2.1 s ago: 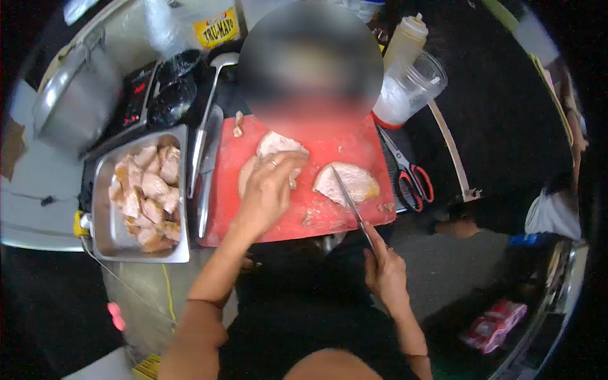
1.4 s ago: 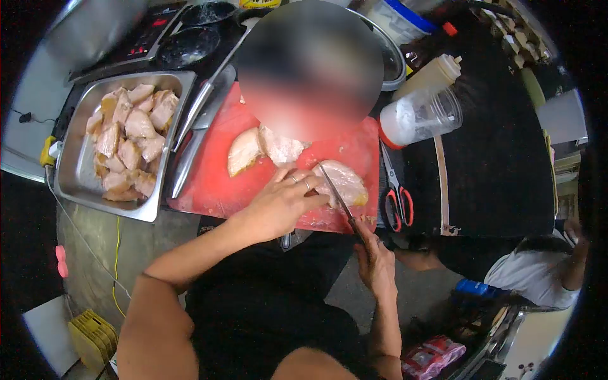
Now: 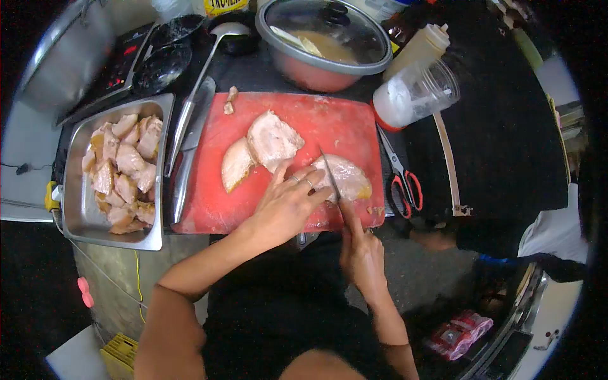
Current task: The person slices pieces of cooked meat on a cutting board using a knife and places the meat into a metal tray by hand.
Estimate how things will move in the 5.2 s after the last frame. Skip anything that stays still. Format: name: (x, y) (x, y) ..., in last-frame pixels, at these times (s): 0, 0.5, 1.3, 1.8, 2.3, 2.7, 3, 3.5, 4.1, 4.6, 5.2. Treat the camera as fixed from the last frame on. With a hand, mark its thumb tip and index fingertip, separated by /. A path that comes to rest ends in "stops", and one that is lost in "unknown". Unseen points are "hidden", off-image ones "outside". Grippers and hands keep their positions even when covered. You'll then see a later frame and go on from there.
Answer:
black-handled knife: (337, 194) (345, 215) (361, 214) (357, 206) (378, 268) (384, 269) (389, 244) (379, 218) (370, 217) (376, 233) (381, 229)
tapered pale meat slice: (335, 180) (334, 188) (339, 182) (342, 184) (325, 218) stops
meat end chunk with golden edge: hidden hidden (365, 188) (365, 188) (364, 183) (366, 176) (368, 171) (354, 140) hidden hidden hidden
left hand: (305, 203)/(326, 190) (307, 197)/(322, 185) (336, 209)/(350, 196) (338, 208)/(345, 196) (364, 184)/(370, 176) (358, 183)/(376, 170) (363, 179)/(378, 169) (340, 148)/(361, 143) (127, 122)/(135, 89) (325, 191)/(350, 166) (341, 206)/(352, 172)
right hand: (348, 234)/(346, 203) (357, 269)/(359, 242) (367, 256)/(373, 226) (359, 245)/(364, 216) (387, 298)/(392, 275) (390, 300)/(397, 277) (393, 264)/(396, 243) (385, 252)/(388, 225) (379, 253)/(382, 225) (382, 261)/(385, 239) (387, 260)/(389, 237)

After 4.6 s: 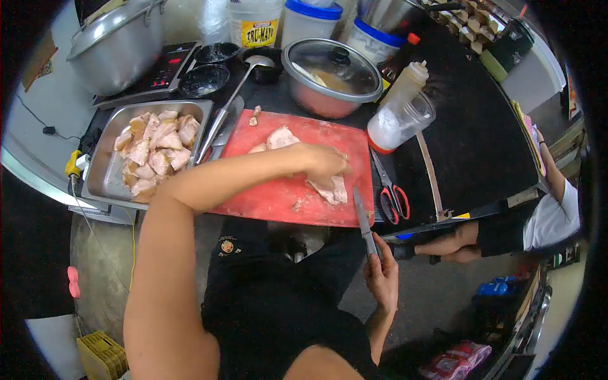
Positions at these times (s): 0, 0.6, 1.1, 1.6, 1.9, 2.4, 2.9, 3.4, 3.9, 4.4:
black-handled knife: (366, 229) (370, 225) (375, 224) (358, 211) (361, 219) (368, 220) (358, 216) (346, 217) (321, 200) (310, 208)
squarish meat slab with golden skin: (283, 140) (283, 140) (283, 140) (283, 140) (283, 140) (283, 140) (283, 140) (283, 140) (298, 148) (302, 152)
half-moon meat slice: (258, 150) (258, 150) (258, 150) (258, 150) (258, 150) (258, 150) (258, 150) (256, 165) (265, 164) (277, 180)
tapered pale meat slice: (323, 190) (323, 190) (323, 190) (323, 190) (323, 190) (338, 184) (115, 145) hidden hidden hidden
long pale meat strip: (339, 189) (345, 193) (351, 165) (171, 112) (149, 139) stops
left hand: (324, 192)/(346, 175) (336, 207)/(347, 181) (353, 177)/(343, 166) (175, 121)/(175, 106) (303, 195)/(315, 180) (334, 190)/(337, 184) (150, 130)/(148, 118) (260, 164)/(252, 148) (270, 175)/(273, 148) (269, 194)/(271, 176)
right hand: (371, 253)/(374, 236) (376, 252)/(378, 234) (380, 251)/(382, 233) (367, 241)/(369, 221) (369, 248)/(371, 228) (375, 249)/(377, 229) (366, 245)/(368, 225) (356, 249)/(358, 229) (327, 220)/(327, 195) (325, 245)/(324, 215)

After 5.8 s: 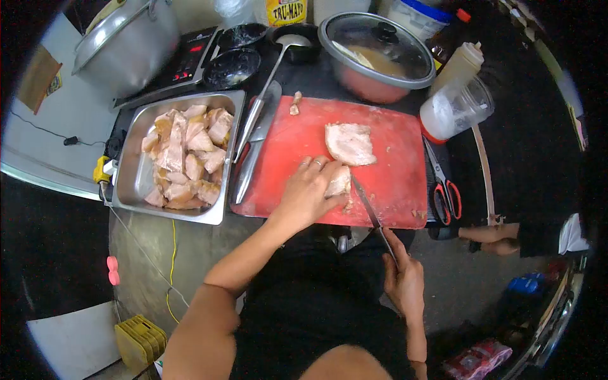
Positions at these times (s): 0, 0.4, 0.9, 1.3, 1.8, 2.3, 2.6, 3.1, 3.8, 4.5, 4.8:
black-handled knife: (373, 218) (384, 225) (389, 223) (393, 220) (392, 221) (394, 220) (400, 209) (417, 216) (397, 209) (388, 193) (387, 194)
squarish meat slab with golden skin: (350, 143) (350, 143) (350, 143) (350, 143) (350, 143) (350, 143) (352, 148) (385, 165) (378, 167) stops
half-moon meat slice: (336, 183) (339, 172) (315, 150) (333, 155) (319, 160) (295, 153) (285, 151) stops
left hand: (340, 196)/(339, 165) (330, 182)/(340, 160) (318, 150)/(321, 136) (328, 161)/(328, 146) (320, 167)/(321, 139) (325, 142)/(328, 124) (347, 156)/(352, 129) (376, 178)/(388, 164) (365, 191)/(370, 170) (346, 169)/(353, 159) (368, 190)/(373, 170)
right hand: (387, 259)/(388, 228) (396, 261)/(398, 235) (400, 263)/(404, 235) (405, 262)/(409, 235) (403, 258)/(407, 232) (404, 255)/(410, 229) (404, 247)/(412, 221) (414, 250)/(428, 226) (400, 252)/(411, 224) (399, 241)/(403, 215) (395, 241)/(400, 215)

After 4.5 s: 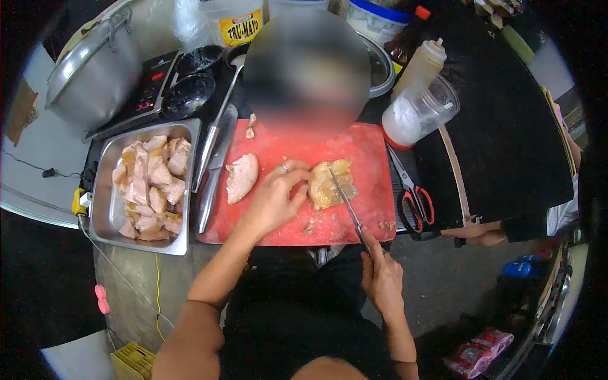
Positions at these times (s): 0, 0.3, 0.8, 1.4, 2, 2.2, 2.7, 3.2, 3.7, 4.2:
black-handled knife: (350, 209) (349, 209) (348, 206) (369, 227) (339, 210) (337, 209) (336, 207) (341, 210) (338, 207) (336, 204)
left hand: (303, 190)/(309, 179) (328, 208)/(332, 188) (331, 208)/(330, 189) (315, 190)/(328, 180) (317, 199)/(322, 179) (317, 201)/(321, 180) (320, 199)/(321, 177) (318, 199)/(316, 177) (316, 198)/(319, 181) (315, 197)/(317, 184)
right hand: (366, 256)/(367, 230) (363, 256)/(364, 230) (360, 253)/(362, 227) (369, 265)/(385, 236) (347, 253)/(352, 226) (343, 252)/(350, 224) (343, 254)/(347, 228) (350, 251)/(361, 221) (351, 255)/(353, 227) (347, 250)/(348, 223)

